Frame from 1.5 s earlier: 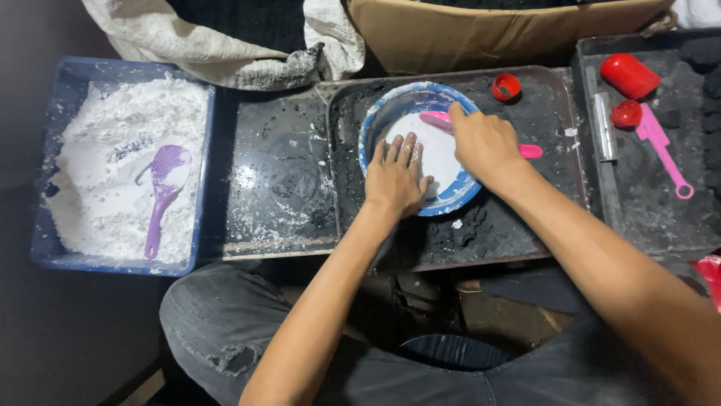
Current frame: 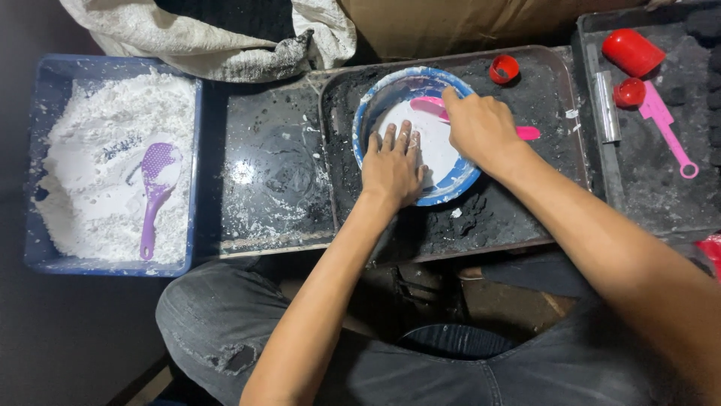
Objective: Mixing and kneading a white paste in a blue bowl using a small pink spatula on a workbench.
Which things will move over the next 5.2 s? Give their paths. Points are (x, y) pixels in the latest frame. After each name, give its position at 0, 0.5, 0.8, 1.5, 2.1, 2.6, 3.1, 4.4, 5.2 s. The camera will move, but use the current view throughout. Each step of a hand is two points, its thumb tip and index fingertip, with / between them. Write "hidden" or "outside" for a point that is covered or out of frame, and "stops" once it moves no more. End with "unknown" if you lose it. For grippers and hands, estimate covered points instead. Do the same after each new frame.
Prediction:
left hand: (425, 167)/(415, 136) (424, 167)/(416, 136) (428, 168)/(418, 137) (416, 131)/(416, 108) (424, 167)/(421, 148) (430, 173)/(408, 154) (427, 173)/(408, 155) (427, 175)/(408, 156) (432, 174)/(411, 162)

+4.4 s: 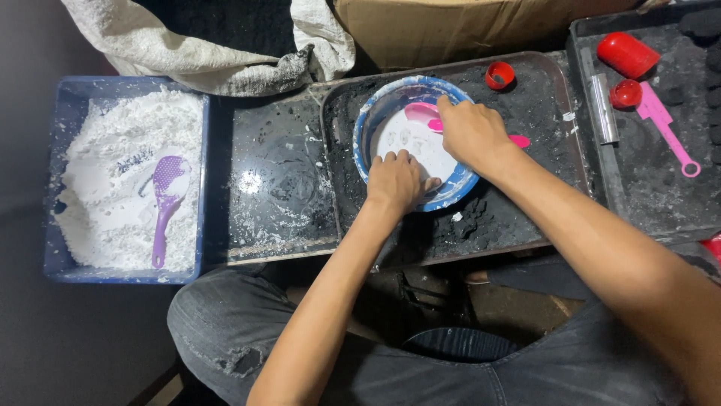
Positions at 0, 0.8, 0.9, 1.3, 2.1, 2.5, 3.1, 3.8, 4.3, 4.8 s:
left hand: (428, 180)/(409, 162) (432, 179)/(411, 169) (432, 176)/(412, 171) (424, 124)/(416, 106) (386, 93)/(390, 107) (406, 105)/(405, 104) (425, 144)/(412, 131) (424, 126)/(408, 101) (432, 133)/(423, 92) (436, 134)/(421, 87)
right hand: (454, 128)/(446, 106) (454, 128)/(447, 109) (454, 128)/(447, 109) (451, 130)/(446, 106) (461, 127)/(454, 111) (460, 130)/(453, 114) (461, 129)/(453, 112) (456, 132)/(453, 122) stops

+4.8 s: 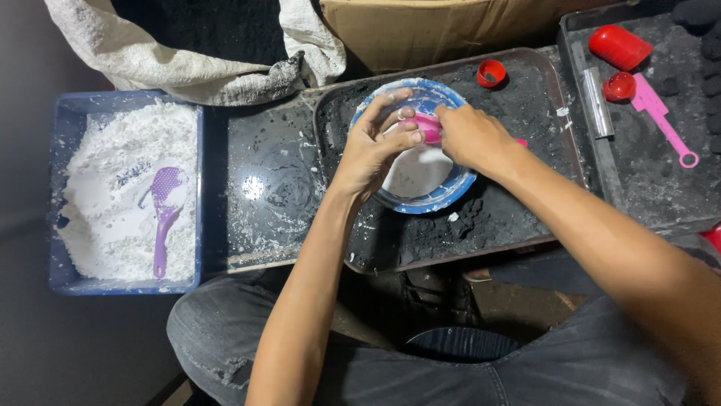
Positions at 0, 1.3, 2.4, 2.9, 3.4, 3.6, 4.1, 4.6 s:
pink plastic spatula spoon: (442, 131) (445, 127) (456, 124) (437, 122) (428, 125) (425, 129) (421, 142) (426, 167)
left hand: (423, 137)/(407, 91) (390, 154)/(406, 144) (367, 137)/(371, 124) (386, 144)/(380, 140) (393, 142)/(389, 150) (392, 143)/(393, 150) (360, 142)/(369, 109) (356, 133)/(356, 119)
right hand: (447, 135)/(442, 127) (452, 137)/(446, 126) (458, 130)/(459, 120) (439, 132)/(443, 128) (431, 131)/(432, 131) (428, 134)/(427, 135) (425, 149)/(423, 149) (431, 169)/(416, 158)

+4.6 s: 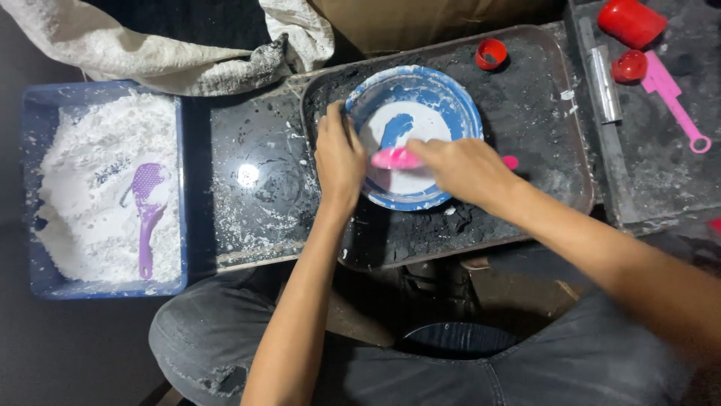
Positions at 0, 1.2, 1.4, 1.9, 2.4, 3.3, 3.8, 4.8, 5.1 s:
pink plastic spatula spoon: (421, 160) (414, 159) (439, 107) (425, 114) (413, 135) (394, 170) (406, 159) stops
right hand: (427, 163)/(411, 152) (438, 171)/(411, 155) (457, 111)/(448, 100) (448, 125)/(452, 123) (434, 145)/(439, 146) (419, 176)/(413, 172) (428, 146)/(408, 127) (427, 147)/(385, 136) (412, 143)/(377, 143)

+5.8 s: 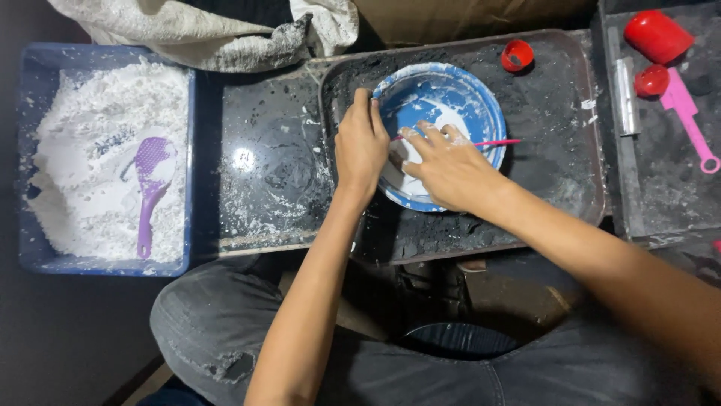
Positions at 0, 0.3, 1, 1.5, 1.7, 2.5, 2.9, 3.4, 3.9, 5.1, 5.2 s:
right hand: (422, 175)/(412, 172) (424, 177)/(409, 173) (424, 176)/(408, 173) (421, 179)/(407, 173) (420, 179)/(406, 173) (417, 180)/(406, 174) (416, 181)/(406, 173) (416, 181)/(404, 173) (426, 183)/(413, 173) (462, 165)/(445, 148) (469, 167)/(456, 149)

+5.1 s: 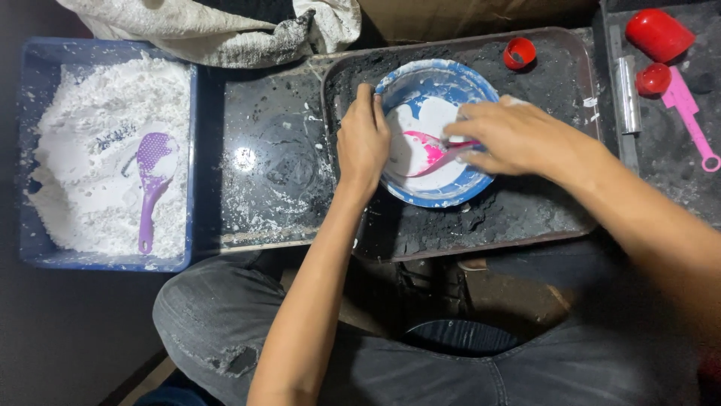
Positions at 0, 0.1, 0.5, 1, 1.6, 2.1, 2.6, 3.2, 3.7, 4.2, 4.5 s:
pink plastic spatula spoon: (448, 148) (448, 148) (446, 151) (445, 151) (442, 151) (440, 150) (436, 150) stops
right hand: (465, 161)/(448, 143) (472, 162)/(459, 144) (446, 154)/(463, 154) (448, 158)/(461, 154) (438, 153)/(446, 156) (439, 149)/(449, 155) (427, 141)/(441, 149) (419, 150)/(449, 155) (412, 151)/(436, 167) (412, 152)/(447, 153) (404, 151)/(442, 156)

